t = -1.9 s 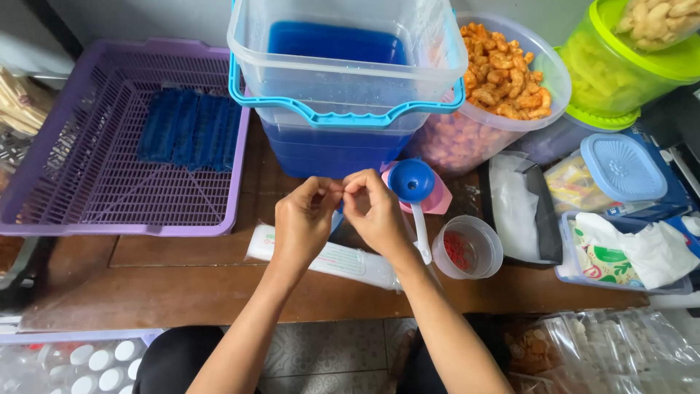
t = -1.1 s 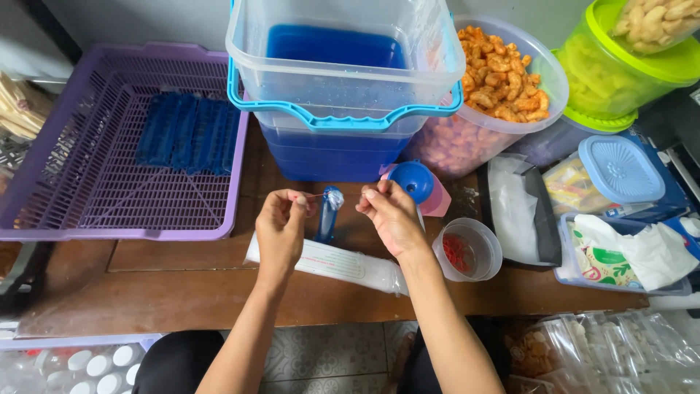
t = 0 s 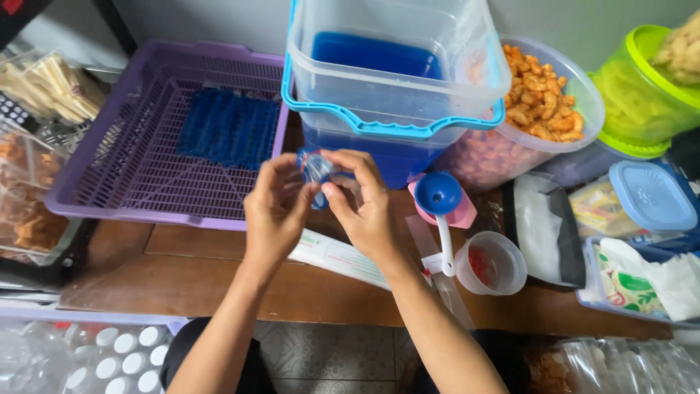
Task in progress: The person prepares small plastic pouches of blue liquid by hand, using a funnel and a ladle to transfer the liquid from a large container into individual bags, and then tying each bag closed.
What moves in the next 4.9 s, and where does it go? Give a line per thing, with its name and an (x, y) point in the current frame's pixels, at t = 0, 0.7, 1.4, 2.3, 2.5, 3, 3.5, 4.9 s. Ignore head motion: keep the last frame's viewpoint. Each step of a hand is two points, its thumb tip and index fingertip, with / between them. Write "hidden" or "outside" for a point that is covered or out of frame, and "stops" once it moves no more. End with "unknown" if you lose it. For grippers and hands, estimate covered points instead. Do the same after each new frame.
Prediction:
filled blue liquid pouch: (315, 175) (175, 121) (182, 122) hidden hidden hidden hidden hidden
narrow clear plastic bag: (440, 274) (440, 274) (440, 274) (440, 274) (440, 274) (440, 274) (433, 268) (382, 273)
left hand: (320, 184)/(301, 158) (171, 119)/(168, 116) (184, 123)/(184, 114) (302, 189)/(308, 172) (344, 247)/(349, 230) (373, 285)/(380, 276) (384, 294)/(390, 283) (390, 270)/(400, 267)
right hand: (324, 183)/(327, 153) (171, 129)/(186, 119) (184, 123)/(186, 113) (312, 211)/(306, 198) (351, 264)/(345, 255) (439, 303)/(439, 282) (425, 303)/(432, 285) (375, 358)/(379, 334)

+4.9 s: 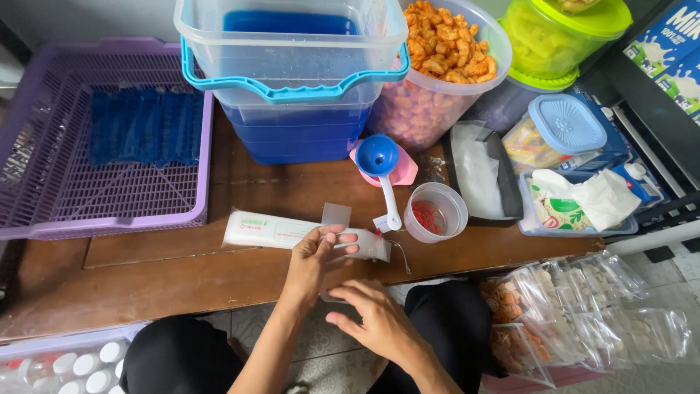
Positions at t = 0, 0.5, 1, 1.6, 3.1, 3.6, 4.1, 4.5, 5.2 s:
narrow clear plastic bag: (332, 241) (343, 255) (344, 236) (328, 215) (331, 228) (334, 216) stops
blue plastic funnel: (377, 156) (377, 156) (377, 156) (377, 156) (377, 156) (377, 156) (377, 156) (378, 157) (394, 155)
left hand: (332, 233)/(343, 229) (342, 244)/(358, 241) (342, 240)/(322, 221) (336, 231)/(337, 230) (342, 235)/(336, 210) (345, 225)/(332, 212) stops
right hand: (329, 317)/(330, 295) (361, 225)/(354, 214) (357, 215)/(360, 217) (345, 234)/(342, 233) (343, 219)/(341, 216) (346, 219)/(344, 207) (339, 221)/(344, 205) (391, 155)/(403, 146) (417, 160)/(411, 153)

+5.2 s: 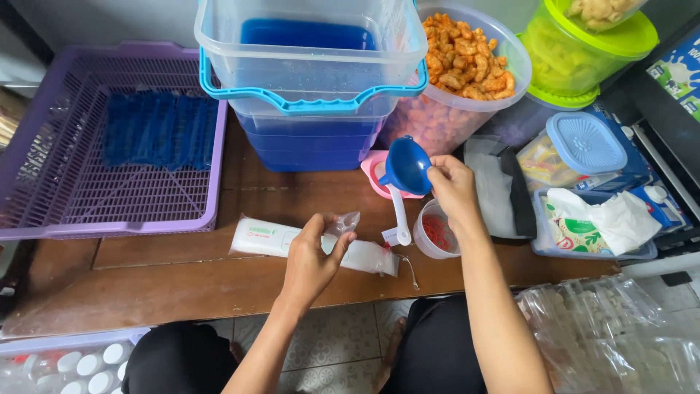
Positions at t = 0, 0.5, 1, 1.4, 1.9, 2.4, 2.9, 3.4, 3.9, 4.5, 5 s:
narrow clear plastic bag: (342, 225) (341, 227) (341, 234) (342, 243) (339, 256) (335, 260) (329, 258) (321, 253) (321, 253) (322, 252) (318, 248)
blue plastic funnel: (406, 167) (382, 197) (370, 203) (363, 206) (358, 212) (346, 214) (335, 210) (328, 201) (329, 204) (328, 204) (328, 195)
white plastic ladle: (397, 206) (397, 206) (397, 206) (397, 206) (397, 206) (399, 192) (415, 181) outside (312, 27) (299, 41) outside
left hand: (356, 237)/(340, 222) (356, 237)/(341, 222) (357, 239)/(353, 218) (355, 234)/(355, 219) (357, 238)/(354, 220) (344, 236)/(343, 226) (337, 234)/(337, 225) (327, 230)/(328, 215) (329, 232)/(332, 220) (327, 231)/(329, 221) (328, 224)/(330, 211)
right hand: (430, 174)/(424, 166) (405, 189)/(395, 184) (389, 192)/(379, 189) (384, 190)/(371, 186) (382, 197)/(369, 189) (390, 204)/(409, 202) (434, 204)/(440, 196) (512, 60)/(510, 32) (375, 42)/(361, 42) (358, 58)/(348, 59) (356, 33)/(347, 27)

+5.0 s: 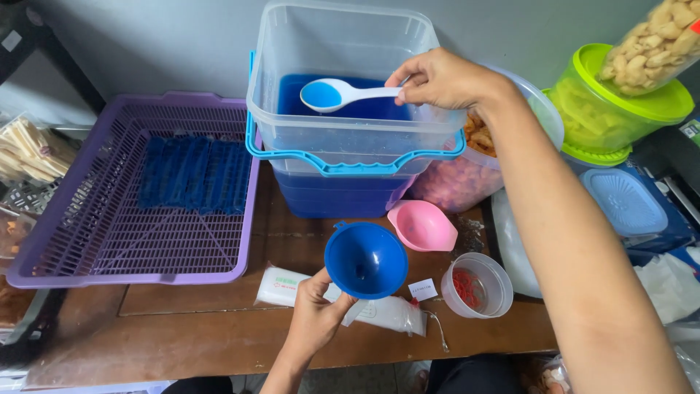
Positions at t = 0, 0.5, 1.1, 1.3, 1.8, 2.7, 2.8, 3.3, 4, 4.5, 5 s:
narrow clear plastic bag: (352, 312) (362, 277) (361, 262) (361, 263) (360, 262) (356, 251) (356, 251) (354, 254) (358, 271) stops
blue plastic funnel: (366, 260) (374, 213) (373, 195) (371, 195) (372, 195) (372, 193) (372, 193) (370, 193) (375, 223) (373, 223) (374, 217)
white plastic ladle: (350, 94) (403, 81) (434, 153) (430, 159) (430, 160) (427, 159) (427, 158) (426, 146) (363, 122) (343, 106) (395, 92)
left hand: (362, 286)/(364, 272) (372, 247)/(368, 215) (372, 228)/(372, 204) (371, 229)/(372, 206) (372, 226)/(372, 205) (372, 223)/(372, 200) (373, 223)/(371, 200) (371, 224)/(370, 200) (372, 251)/(371, 224) stops
right hand: (397, 100)/(387, 93) (478, 92)/(462, 85) (504, 168)/(480, 151) (503, 178)/(477, 155) (499, 180)/(477, 156) (494, 182)/(473, 159) (492, 183)/(475, 160) (494, 172)/(476, 144) (398, 115)/(387, 110) (390, 110)/(380, 103) (469, 97)/(451, 92)

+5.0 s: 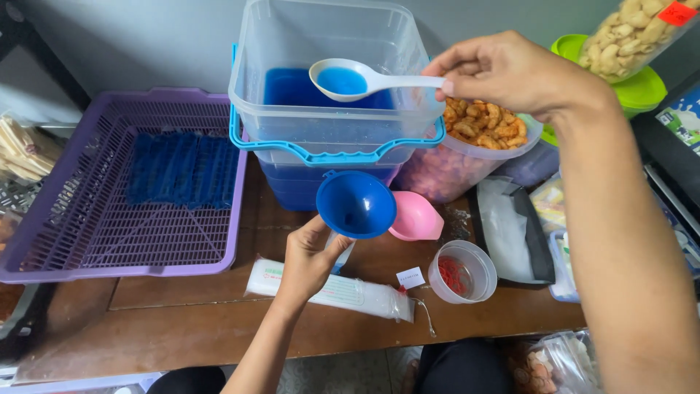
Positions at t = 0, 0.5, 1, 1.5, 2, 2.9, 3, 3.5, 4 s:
white plastic ladle: (372, 81) (411, 155) (407, 170) (407, 164) (404, 164) (343, 113) (332, 120) (337, 77) (395, 116)
right hand: (443, 84)/(426, 80) (476, 169)/(455, 150) (474, 187)/(452, 165) (473, 183)/(456, 156) (470, 182)/(456, 164) (376, 104)/(365, 102) (367, 109)/(358, 109) (388, 85)/(379, 78) (469, 127)/(449, 114)

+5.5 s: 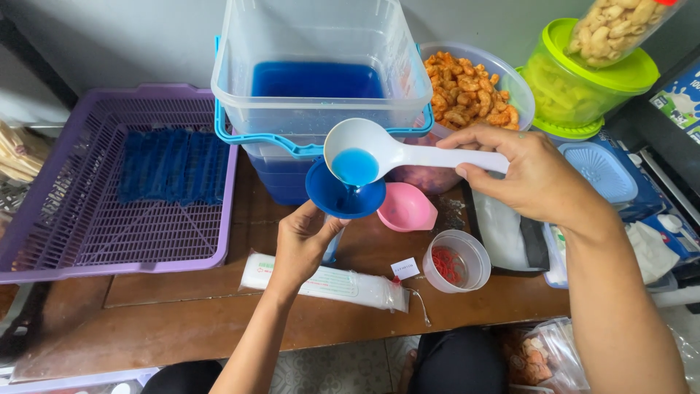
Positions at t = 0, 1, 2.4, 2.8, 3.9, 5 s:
white plastic ladle: (397, 154) (341, 93) (385, 127) (388, 156) (387, 157) (339, 100)
right hand: (462, 171)/(441, 150) (379, 84)/(364, 81) (451, 137)/(431, 122) (446, 166)/(426, 151) (449, 171)/(431, 149) (374, 91)/(360, 88)

